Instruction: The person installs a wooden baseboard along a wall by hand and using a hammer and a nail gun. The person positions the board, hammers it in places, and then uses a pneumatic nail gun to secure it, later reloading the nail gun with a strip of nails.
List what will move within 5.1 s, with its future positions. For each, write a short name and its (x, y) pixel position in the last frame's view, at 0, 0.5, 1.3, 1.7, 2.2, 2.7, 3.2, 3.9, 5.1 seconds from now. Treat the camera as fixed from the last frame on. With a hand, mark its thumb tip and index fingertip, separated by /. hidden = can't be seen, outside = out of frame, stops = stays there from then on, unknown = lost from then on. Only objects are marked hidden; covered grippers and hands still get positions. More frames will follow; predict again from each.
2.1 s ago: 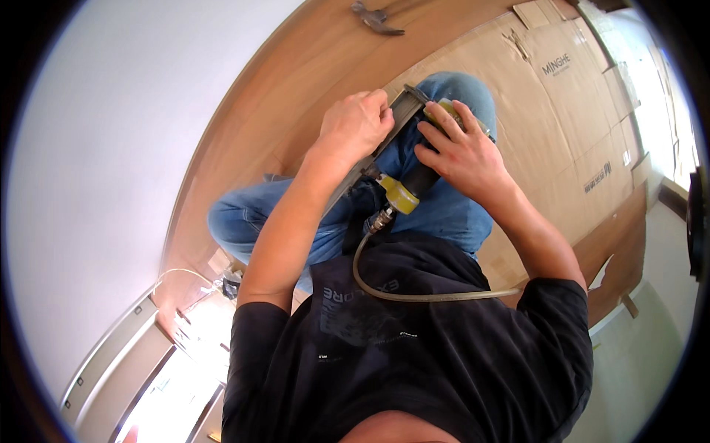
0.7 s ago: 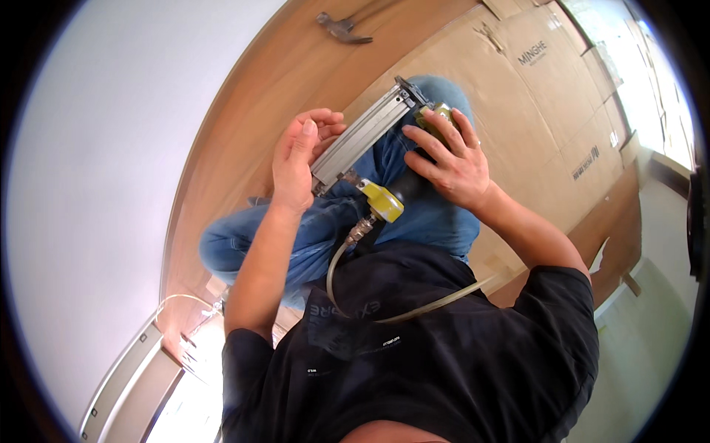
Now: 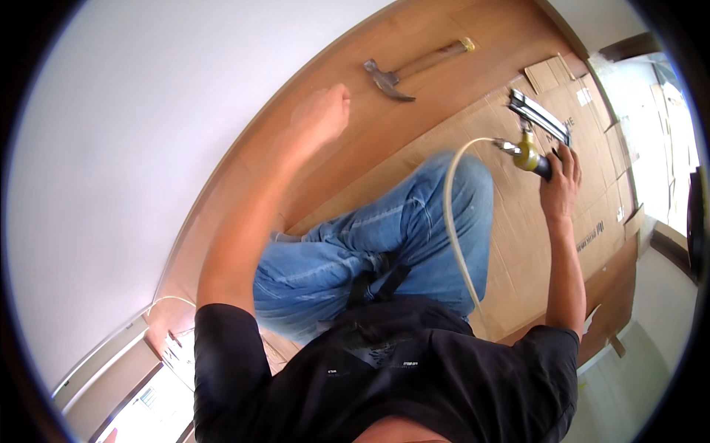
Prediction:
yellow pneumatic nail gun: (540, 142) (546, 152) (517, 98) stops
claw hammer with wooden handle: (419, 65) (419, 65) (424, 60) (421, 11) (362, 53) (349, 54) (346, 52) (349, 49) outside
left hand: (346, 101)/(342, 100) (327, 64)/(329, 65) (328, 57)/(331, 59) (330, 58)/(332, 60) (358, 49)/(346, 62) (348, 50)/(342, 59) (342, 44)/(345, 53) (337, 42)/(342, 41) (330, 67)/(334, 59)
right hand: (551, 170)/(549, 156) (550, 188)/(548, 165) (429, 75)/(423, 63) outside (388, 36)/(379, 35) (376, 34)/(369, 36) (374, 33)/(367, 34) (376, 31)/(369, 32) outside

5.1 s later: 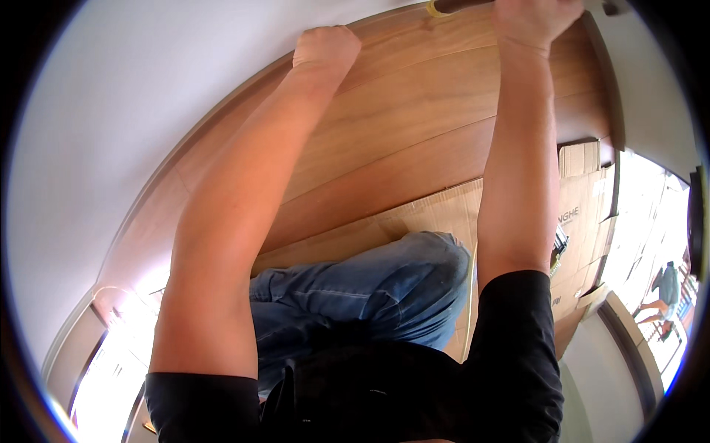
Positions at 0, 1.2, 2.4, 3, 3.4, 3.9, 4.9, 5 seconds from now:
yellow pneumatic nail gun: (559, 246) (559, 246) (559, 246) (537, 266) (410, 87) (395, 68) (403, 65) (405, 66)
claw hammer with wooden handle: (521, 3) (511, 47) (538, 126) stops
left hand: (319, 63)/(327, 51) (317, 57)/(319, 53) (329, 46)/(328, 45) (370, 51)/(367, 52) (373, 46)/(369, 52) (362, 53)/(371, 47) (354, 53)/(364, 47) (355, 54)/(362, 49)
right hand: outside (484, 33)/(504, 39) (527, 274)/(547, 250) (529, 259)/(550, 237) (422, 120)/(424, 77) (408, 105)/(410, 63) (404, 102)/(405, 71) (406, 102)/(408, 72)

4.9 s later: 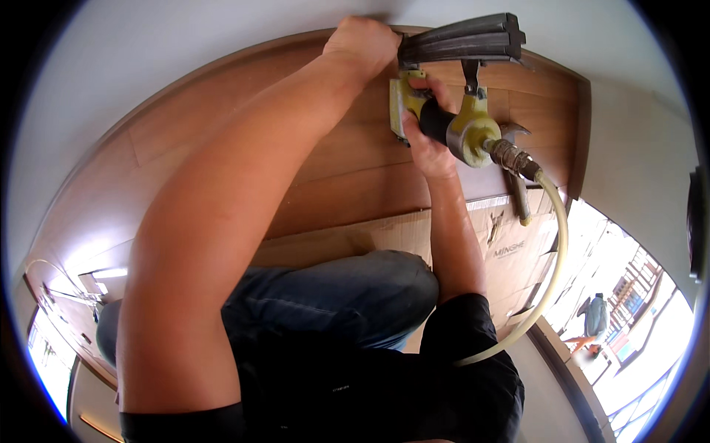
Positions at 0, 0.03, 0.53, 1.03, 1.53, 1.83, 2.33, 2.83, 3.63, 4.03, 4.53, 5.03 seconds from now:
yellow pneumatic nail gun: (449, 94) (452, 97) (483, 126) (444, 129) (435, 109) (434, 109) (431, 107) (426, 107) (466, 261) (461, 254) (460, 264) (460, 264)
claw hammer with wooden handle: (516, 172) (516, 172) (516, 172) (516, 172) (516, 172) (516, 172) (516, 172) (516, 172) (516, 172) (516, 172) (516, 172) (508, 157)
left hand: (367, 52)/(376, 49) (367, 54)/(374, 51) (342, 56)/(352, 52) (332, 62)/(345, 48) (347, 48)/(349, 44) (348, 49)/(350, 45) (347, 47)/(350, 44) (346, 47)/(350, 41) (346, 48)/(351, 43) (340, 48)/(348, 38) (130, 175)/(121, 148) (157, 308)/(140, 293)
right hand: (405, 118)/(418, 88) (407, 118)/(420, 90) (433, 140)/(445, 114) (447, 142)/(443, 112) (458, 118)/(439, 98) (458, 115)/(442, 99) (458, 114)/(441, 99) (463, 115)/(439, 98) (457, 285)/(468, 265) (455, 279)/(466, 258) (477, 267)/(499, 242) (503, 160)/(509, 156)

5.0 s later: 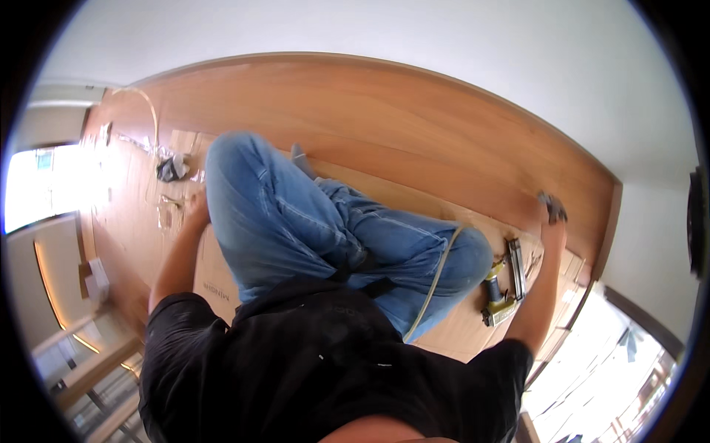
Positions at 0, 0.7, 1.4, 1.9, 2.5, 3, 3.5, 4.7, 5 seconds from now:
yellow pneumatic nail gun: (501, 286) (515, 275) (539, 202) (262, 145) (140, 97) (190, 167) (284, 169) (248, 148) (232, 187)
claw hammer with wooden handle: (552, 219) (557, 237) (563, 274) (308, 167) (140, 80) (204, 202) (313, 182) (241, 145) (246, 127)
crumpled black and white bag: (172, 168) (172, 168) (179, 162) (147, 219) (145, 225) (148, 224) (130, 200) (94, 178) (94, 178)
left hand: (222, 202)/(216, 183) (217, 331)/(214, 331) (178, 176)/(172, 159) (156, 208)/(150, 202) (158, 218)/(150, 212) (163, 221)/(155, 212) (161, 198)/(155, 186) (117, 144)/(115, 129) (45, 169)/(36, 158)
right hand: (548, 221)/(554, 222) (497, 267)/(517, 260) (550, 236)/(568, 203) (296, 176)/(325, 123) (138, 94)/(174, 62) (206, 156)/(227, 151) (307, 137)/(333, 138) (241, 167)/(246, 152) (248, 141)/(254, 130)

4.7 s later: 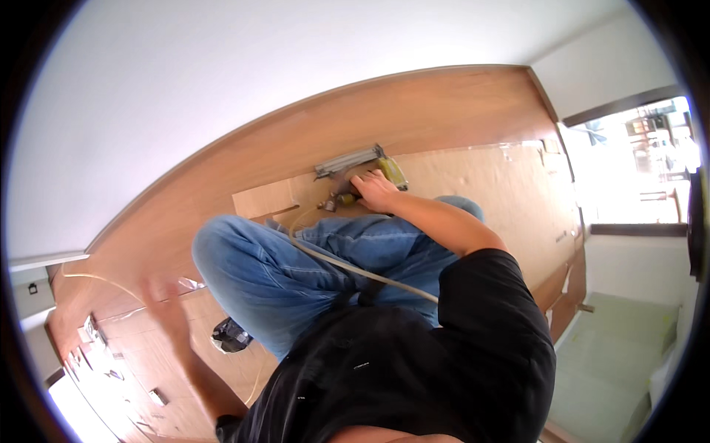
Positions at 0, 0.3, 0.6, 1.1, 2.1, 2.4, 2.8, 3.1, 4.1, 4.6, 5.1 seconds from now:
yellow pneumatic nail gun: (362, 179) (365, 228) (365, 228) (365, 228) (365, 228) (365, 228) (365, 228) (365, 228) (363, 224) (375, 172) (326, 184)
claw hammer with wooden handle: (353, 181) (352, 159) (359, 241) (381, 204) (281, 140) (280, 140) (335, 159) (463, 223) (447, 227) stops
right hand: (361, 203)/(360, 186) (356, 173)/(356, 160) (351, 220)/(345, 207) (360, 215)/(367, 201) (261, 135)/(269, 141) (261, 135)/(272, 141) (330, 166)/(336, 154) (456, 231)/(464, 219) (387, 229)/(380, 209) (356, 194)/(361, 171) (317, 199)/(315, 176)

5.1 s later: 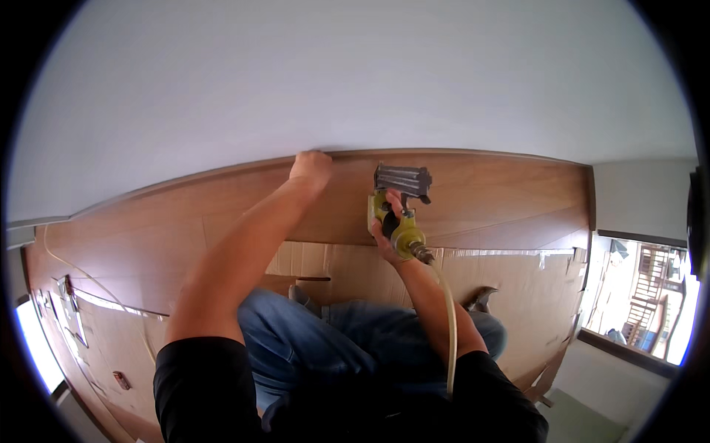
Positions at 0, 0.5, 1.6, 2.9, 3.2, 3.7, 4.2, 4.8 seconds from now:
yellow pneumatic nail gun: (397, 210) (386, 200) (388, 195) (407, 200) (464, 270) (438, 275) (418, 282) (416, 302)
left hand: (314, 177)/(318, 172) (311, 177)/(316, 171) (311, 174)/(315, 171) (315, 166)/(319, 165) (299, 178)/(304, 169) (215, 254)/(214, 244) (181, 327)/(174, 318) (234, 262)/(233, 258)
right hand: (376, 219)/(388, 193) (363, 212)/(369, 191) (364, 211)/(369, 189) (381, 219)/(398, 189) (446, 278)/(457, 254) (457, 295)/(450, 273) (441, 296)/(432, 275) (413, 222)/(417, 193)

